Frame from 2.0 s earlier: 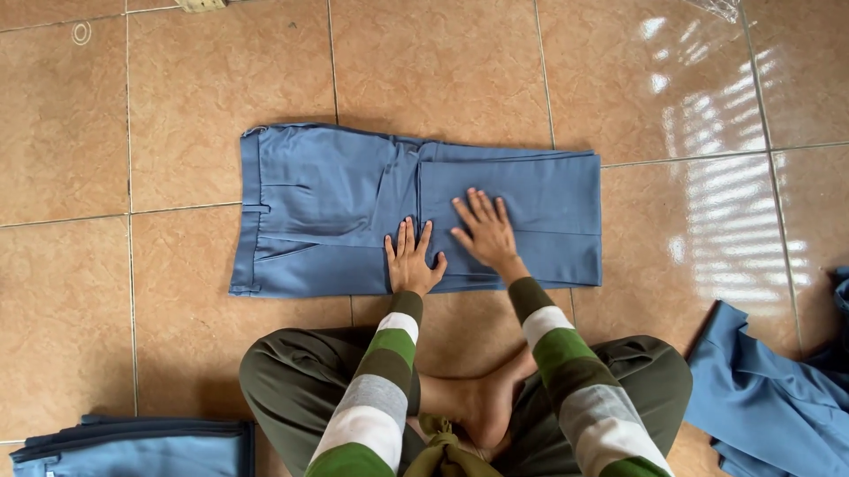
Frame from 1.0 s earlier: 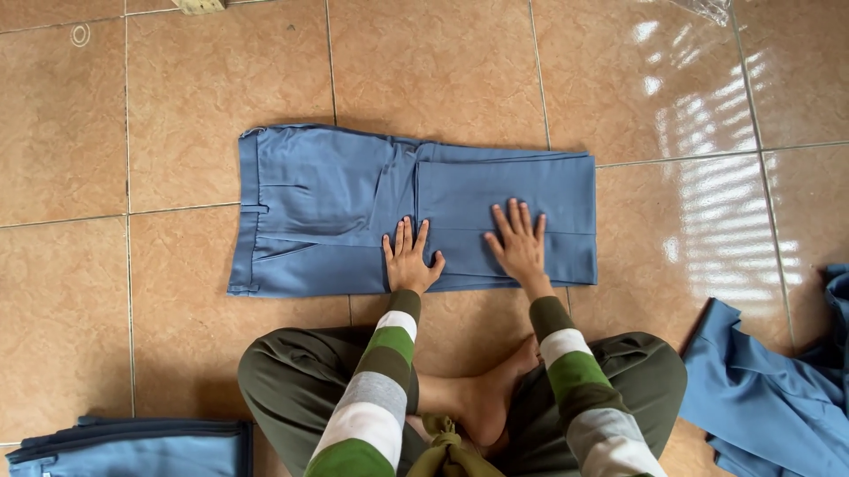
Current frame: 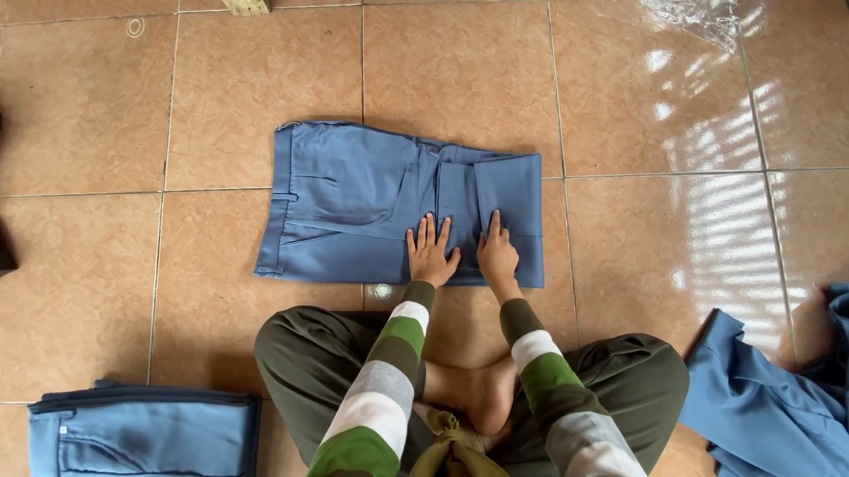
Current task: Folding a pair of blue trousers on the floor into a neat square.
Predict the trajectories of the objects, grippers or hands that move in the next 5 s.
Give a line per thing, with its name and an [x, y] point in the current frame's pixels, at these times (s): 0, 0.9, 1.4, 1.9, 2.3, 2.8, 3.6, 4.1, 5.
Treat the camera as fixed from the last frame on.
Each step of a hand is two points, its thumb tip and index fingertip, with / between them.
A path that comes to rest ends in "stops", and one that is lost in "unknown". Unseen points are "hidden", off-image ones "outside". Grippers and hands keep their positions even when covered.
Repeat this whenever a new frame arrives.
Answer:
blue trousers: [405, 209] [492, 211] [472, 206] [440, 196] [435, 195] [450, 197] [464, 203] [470, 205] [484, 216]
left hand: [456, 249]/[448, 217] [421, 237]/[400, 209] [417, 229]/[402, 206] [376, 203]/[376, 197] [367, 216]/[343, 184] [412, 226]/[399, 190] [451, 238]/[432, 206] [448, 236]/[429, 206] [485, 225]/[450, 209]
right hand: [485, 234]/[497, 212] [586, 241]/[604, 223] [504, 201]/[520, 193] [374, 211]/[380, 191] [408, 215]/[417, 190] [465, 225]/[470, 193] [476, 238]/[481, 212] [476, 214]/[495, 191] [529, 215]/[541, 193]

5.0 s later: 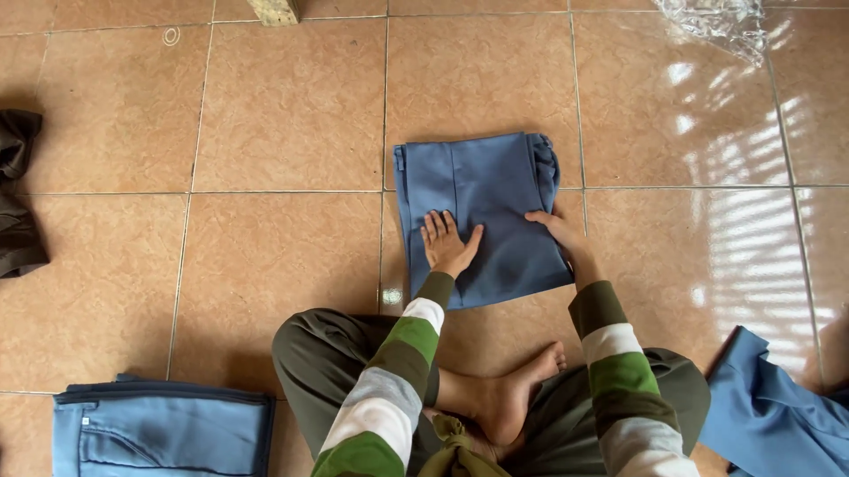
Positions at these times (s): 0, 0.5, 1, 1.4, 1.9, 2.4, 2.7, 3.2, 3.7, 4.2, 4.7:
blue trousers: [482, 219] [607, 165] [482, 211] [485, 210] [485, 210] [485, 210] [484, 206] [485, 200] [426, 179] [228, 303] outside
left hand: [483, 227]/[447, 212] [506, 200]/[494, 197] [426, 211]/[419, 198] [462, 244]/[447, 214] [482, 208]/[466, 180] [397, 198]/[370, 183] [439, 210]/[407, 211] [445, 191]/[433, 195] [371, 186]/[366, 186] [171, 370]/[175, 365] outside
right hand: [526, 215]/[537, 192] [530, 185]/[537, 158] [433, 226]/[435, 197] [505, 238]/[523, 213] [494, 198]/[514, 175] [560, 203]/[568, 195] [518, 209]/[546, 208] [515, 193]/[538, 197] [455, 166]/[478, 159] [263, 265]/[277, 241] [202, 428]/[214, 409]

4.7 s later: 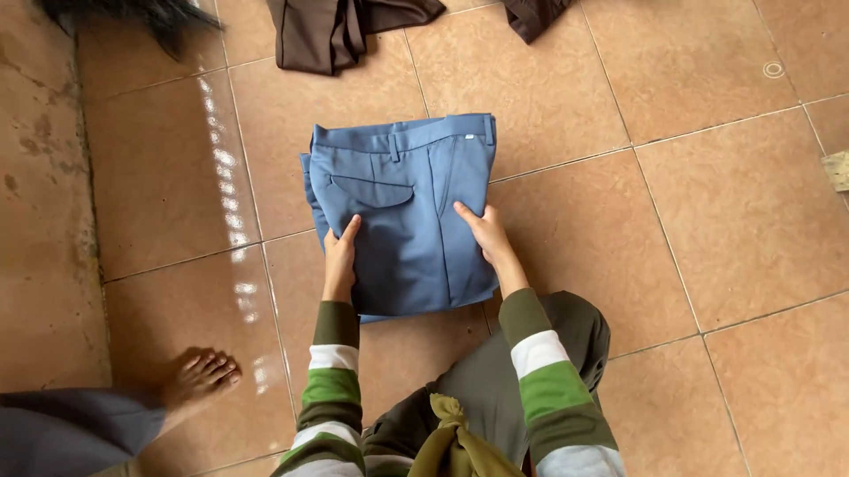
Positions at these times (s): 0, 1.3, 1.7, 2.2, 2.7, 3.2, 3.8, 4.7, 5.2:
left hand: [357, 216]/[353, 216] [383, 214]/[334, 193] [402, 205]/[375, 180] [450, 191]/[413, 166] [632, 210]/[607, 164] [776, 363]/[784, 308] outside outside outside
right hand: [453, 201]/[461, 201] [453, 230]/[467, 201] [431, 217]/[451, 191] [487, 205]/[510, 180] [613, 215]/[653, 192] [768, 363]/[822, 370] outside outside outside

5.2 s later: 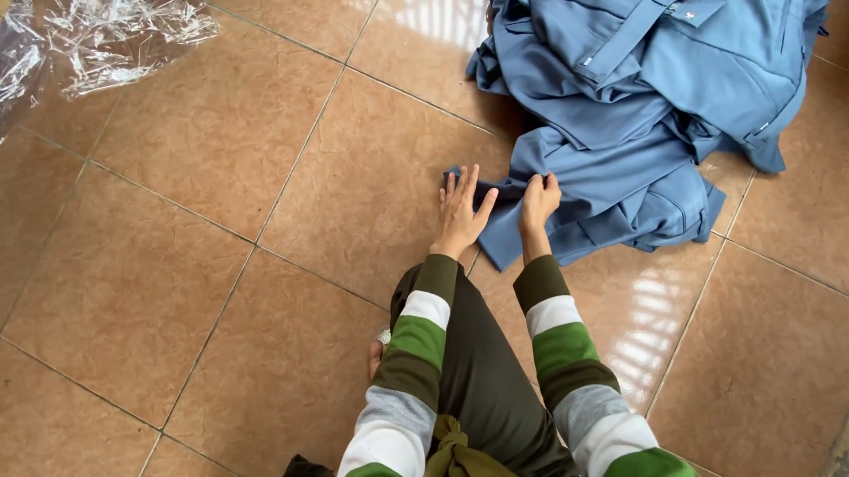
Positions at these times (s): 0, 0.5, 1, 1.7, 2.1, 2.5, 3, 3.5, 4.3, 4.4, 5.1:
blue trousers with red label: [597, 40] [597, 40] [597, 40] [576, 32] [576, 28] [579, 39] [543, 93] [508, 106] [449, 88] [434, 99] [335, 192]
crumpled blue trousers: [613, 192] [605, 194] [606, 183] [607, 183] [612, 181] [613, 186] [584, 198] stops
left hand: [496, 191]/[476, 164] [529, 184]/[512, 167] [498, 187]/[495, 185] [499, 192]/[496, 188] [499, 193]/[496, 189] [499, 196]/[495, 191] [484, 220]/[480, 217] [426, 205]/[423, 201] [429, 212]/[395, 188] [397, 209]/[375, 200] [274, 291]/[282, 290]
right hand: [536, 179]/[541, 170] [525, 185]/[520, 196] [542, 110]/[551, 80] [582, 86]/[605, 76] [586, 90]/[608, 76] [568, 96]/[560, 94] [507, 209]/[505, 223] [495, 191]/[499, 189] [429, 202]/[425, 181] [424, 194]/[417, 186] [369, 194]/[385, 202]

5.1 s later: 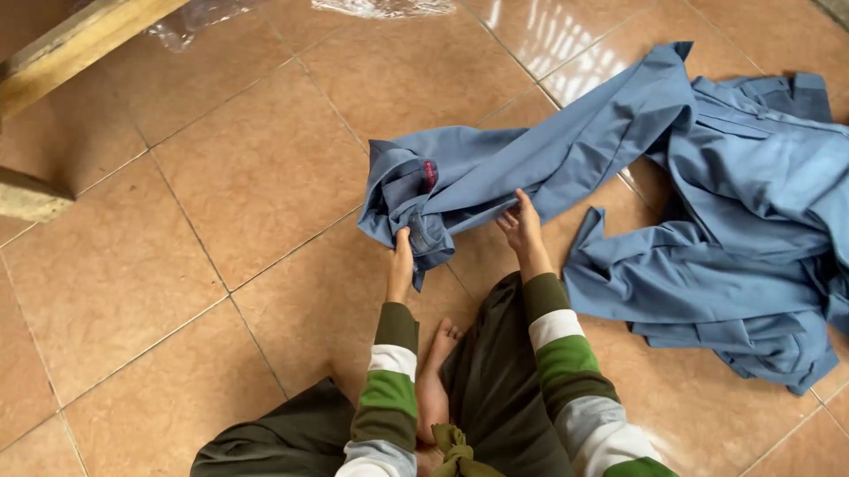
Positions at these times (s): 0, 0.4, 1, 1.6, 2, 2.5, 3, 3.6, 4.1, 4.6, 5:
blue trousers with red label: [517, 166] [429, 189] [298, 219] [293, 219] [305, 242] [280, 261] [323, 246] [282, 262] [286, 254] [263, 263] [275, 262]
left hand: [412, 222]/[409, 226] [302, 282]/[287, 284] [219, 324]/[197, 327] [292, 342]/[257, 327] [258, 358]/[248, 358] [142, 380]/[176, 375] [247, 349]/[236, 352] [184, 358]/[193, 358] [201, 342]/[205, 341] [165, 333]/[184, 329] [198, 314]/[184, 316]
right hand: [516, 184]/[518, 199] [438, 209]/[454, 209] [285, 284]/[301, 256] [242, 319]/[241, 309] [230, 280]/[256, 268] [240, 302]/[222, 271] [212, 323]/[201, 311] [220, 224]/[262, 246] [220, 210]/[224, 213] [153, 262]/[127, 244] [196, 346]/[159, 299]

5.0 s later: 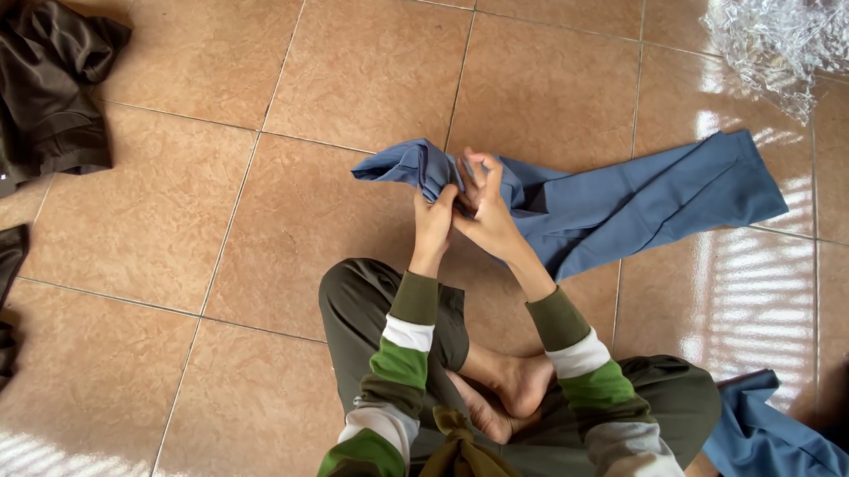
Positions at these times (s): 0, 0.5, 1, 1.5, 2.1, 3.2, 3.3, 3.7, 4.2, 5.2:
blue trousers with red label: [570, 208] [561, 194] [564, 194] [557, 187] [574, 204] [521, 186] [509, 184] [482, 179] [450, 179] [462, 179]
left hand: [462, 188]/[451, 180] [425, 168]/[416, 138] [403, 151]/[400, 123] [395, 141]/[396, 111] [399, 168]/[399, 148] [464, 234]/[462, 203] [450, 221]/[445, 196] [427, 194]/[410, 181] [400, 190]/[378, 178] [495, 243]/[503, 227]
right hand: [451, 213]/[473, 159] [525, 230]/[532, 210] [548, 246]/[530, 245] [585, 228]/[592, 229] [623, 276]/[625, 279] [573, 266]/[585, 259] [591, 260]/[609, 253] [601, 276]/[603, 265] [618, 275]/[622, 272] [636, 254]/[641, 242]

